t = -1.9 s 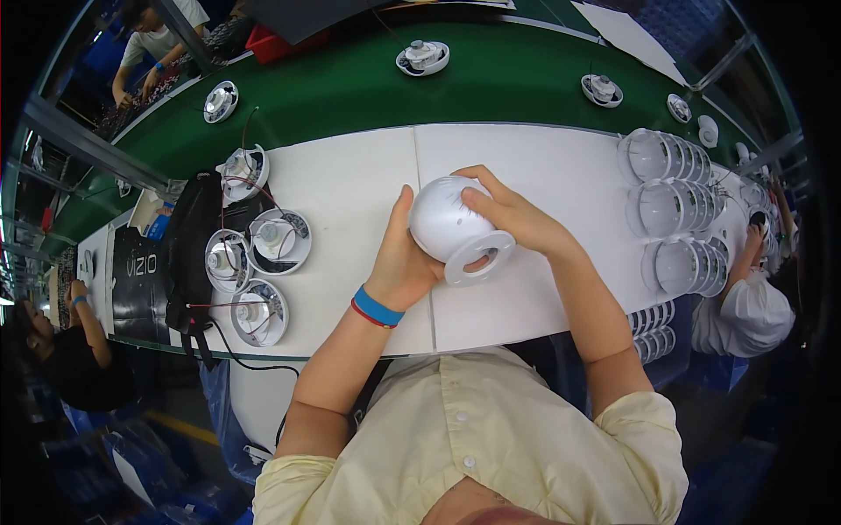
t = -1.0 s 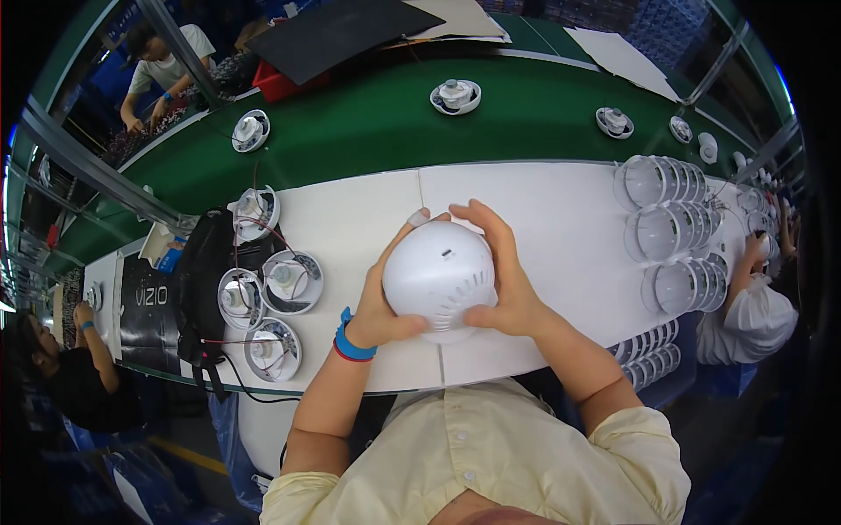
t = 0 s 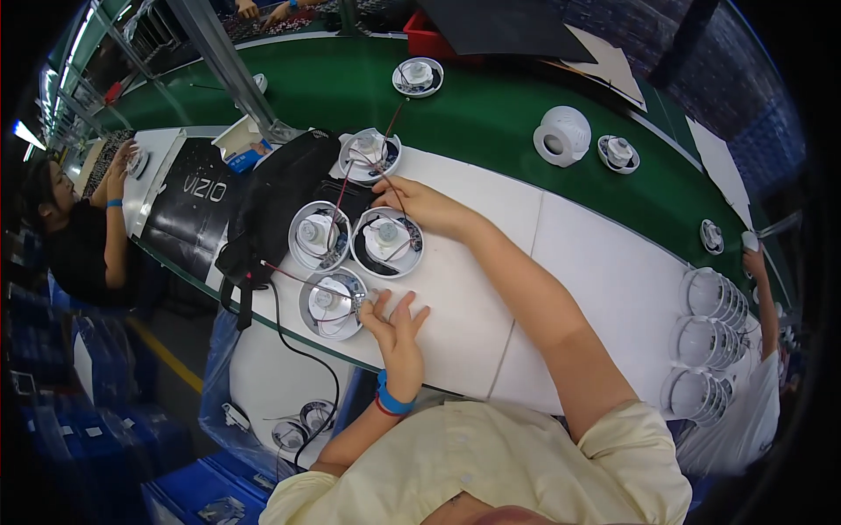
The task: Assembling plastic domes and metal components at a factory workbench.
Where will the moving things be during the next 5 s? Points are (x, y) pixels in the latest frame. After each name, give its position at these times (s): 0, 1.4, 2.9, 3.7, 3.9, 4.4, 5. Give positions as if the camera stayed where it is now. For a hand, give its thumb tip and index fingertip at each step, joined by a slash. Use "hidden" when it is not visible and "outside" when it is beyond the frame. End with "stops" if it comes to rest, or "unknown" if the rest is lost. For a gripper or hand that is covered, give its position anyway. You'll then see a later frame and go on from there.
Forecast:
white half shell with motor and wires: (388, 243) (538, 308) (534, 295) (576, 293) (587, 294) (576, 290) (560, 279)
white plastic dome with ring foot: (694, 343) (694, 343) (694, 343) (694, 343) (693, 338) (644, 306) (597, 339)
left hand: (406, 308)/(388, 291) (508, 324)/(501, 293) (504, 307)/(500, 279) (547, 322)/(562, 316) (558, 305)/(564, 300) (553, 292)/(552, 295) (566, 304)/(566, 299)
right hand: (386, 203)/(380, 186) (540, 338)/(544, 335) (534, 323)/(540, 320) (617, 336)/(635, 311) (701, 333)/(711, 317) (630, 334)/(658, 280) (609, 364)/(576, 293)

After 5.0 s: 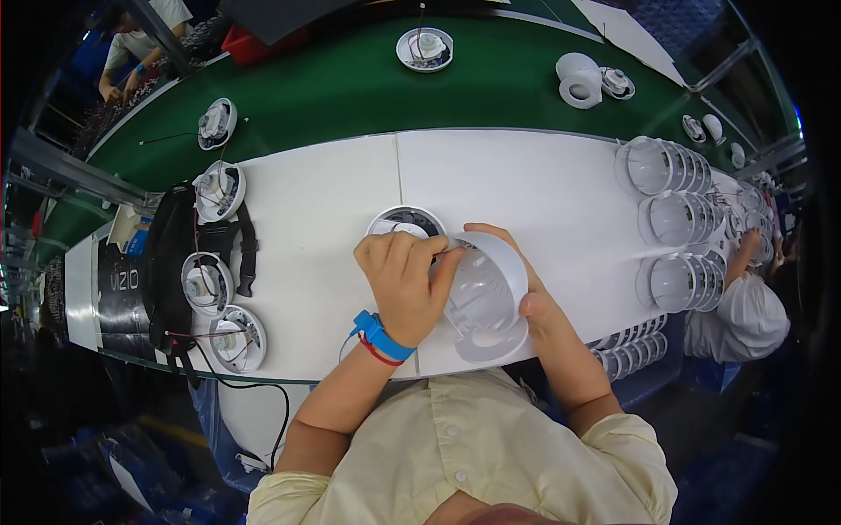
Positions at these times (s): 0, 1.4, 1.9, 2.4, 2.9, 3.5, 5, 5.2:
white half shell with motor and wires: (406, 234) (433, 240) (415, 255) (415, 237) hidden hidden hidden hidden
white plastic dome with ring foot: (485, 286) (478, 263) (448, 262) (418, 238) (427, 62) (606, 90) stops
white half shell with motor and wires: (217, 123) (217, 123) (217, 123) (217, 123) (217, 123) (375, 196) (390, 247) (375, 252)
white plastic dome with ring foot: (645, 165) (645, 165) (645, 165) (645, 165) (645, 165) (645, 165) (478, 282) (480, 283)
left hand: (452, 249)/(445, 246) (441, 271)/(418, 220) (421, 264)/(435, 215) (371, 195)/(428, 199) (388, 211)/(386, 193) (392, 246)/(339, 186) (447, 244)/(439, 239) (447, 248)/(445, 242)
right hand: (523, 306)/(469, 229) (452, 298)/(513, 228) (450, 287)/(484, 216) (445, 210)/(436, 180) (427, 49)/(469, 31) (396, 201)/(384, 190) (524, 294)/(470, 213) (516, 299)/(473, 214)

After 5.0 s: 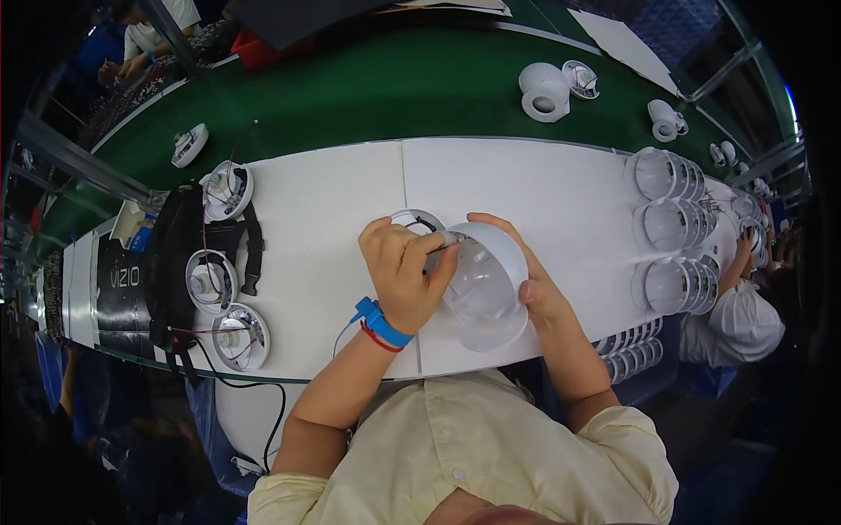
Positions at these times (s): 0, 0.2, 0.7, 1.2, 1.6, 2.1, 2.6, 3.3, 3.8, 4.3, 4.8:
white half shell with motor and wires: (415, 232) (396, 237) (392, 267) (412, 256) (431, 242) (406, 262) (401, 276) hidden hidden hidden hidden
white plastic dome with ring foot: (484, 278) (486, 280) (493, 293) (497, 266) (495, 254) (452, 250) (432, 256) (646, 137) stops
white half shell with motor and wires: (227, 190) (227, 190) (227, 190) (227, 190) (227, 190) (227, 190) (227, 190) (227, 190) (311, 176) (423, 257) (423, 262)
left hand: (451, 247)/(444, 241) (451, 250)/(450, 244) (452, 262)/(454, 261) (394, 265)/(391, 229) (432, 267)/(417, 223) (428, 264)/(432, 213) (383, 213)/(431, 214) (408, 227)/(412, 209) (320, 221)/(303, 214) (412, 289)/(401, 261) (408, 289)/(398, 262)
right hand: (526, 292)/(473, 217) (518, 297)/(476, 218) (523, 300)/(474, 231) (495, 288)/(498, 218) (476, 286)/(512, 217) (449, 278)/(485, 213) (448, 251)/(447, 200) (326, 140)/(338, 134) (340, 181)/(347, 159) (441, 292)/(450, 276) (448, 288)/(450, 285)

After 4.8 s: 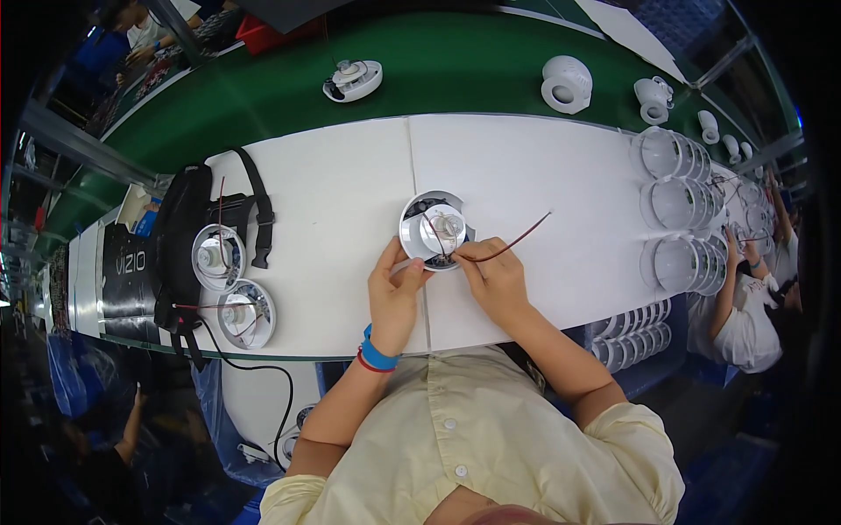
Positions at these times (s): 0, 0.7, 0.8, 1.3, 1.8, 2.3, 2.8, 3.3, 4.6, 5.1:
white half shell with motor and wires: (435, 230) (437, 224) (432, 220) (455, 219) (454, 221) (460, 220) (448, 208) (444, 206) (456, 228) (463, 226)
white plastic dome with ring foot: (670, 264) (670, 264) (670, 264) (673, 264) (663, 259) (596, 215) (519, 263) (514, 265) (522, 246) (535, 241)
left hand: (420, 260)/(408, 234) (419, 250)/(405, 212) (463, 252)/(457, 205) (481, 244)/(507, 217) (526, 276)/(534, 251) (495, 251)/(515, 246) (481, 229)/(481, 225) (484, 234)/(486, 229) (438, 256)/(436, 207) (446, 250)/(443, 210)
right hand: (460, 260)/(462, 256) (443, 260)/(450, 250) (438, 267)/(443, 253) (685, 257)/(696, 239) (678, 243)/(684, 234) (600, 233)/(617, 182) (572, 260)/(504, 207) (546, 273)/(500, 210) (505, 274)/(534, 204) (507, 278)/(566, 210)

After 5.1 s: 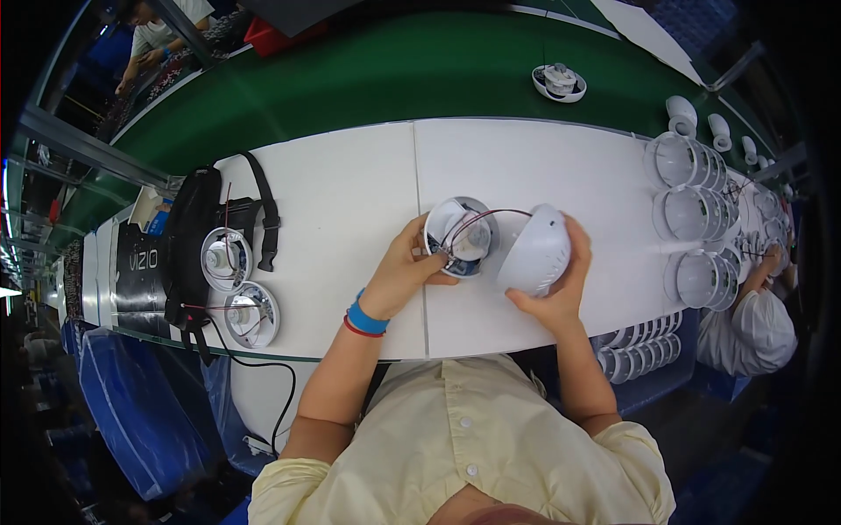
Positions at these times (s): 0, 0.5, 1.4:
white half shell with motor and wires: (460, 236) (457, 234) (441, 229)
white plastic dome with ring foot: (535, 252) (542, 225) (542, 225)
left hand: (445, 258)/(444, 218) (462, 267)/(437, 230) (440, 262)/(423, 229)
right hand: (505, 289)/(567, 221) (473, 271)/(481, 260) (468, 295)/(467, 275)

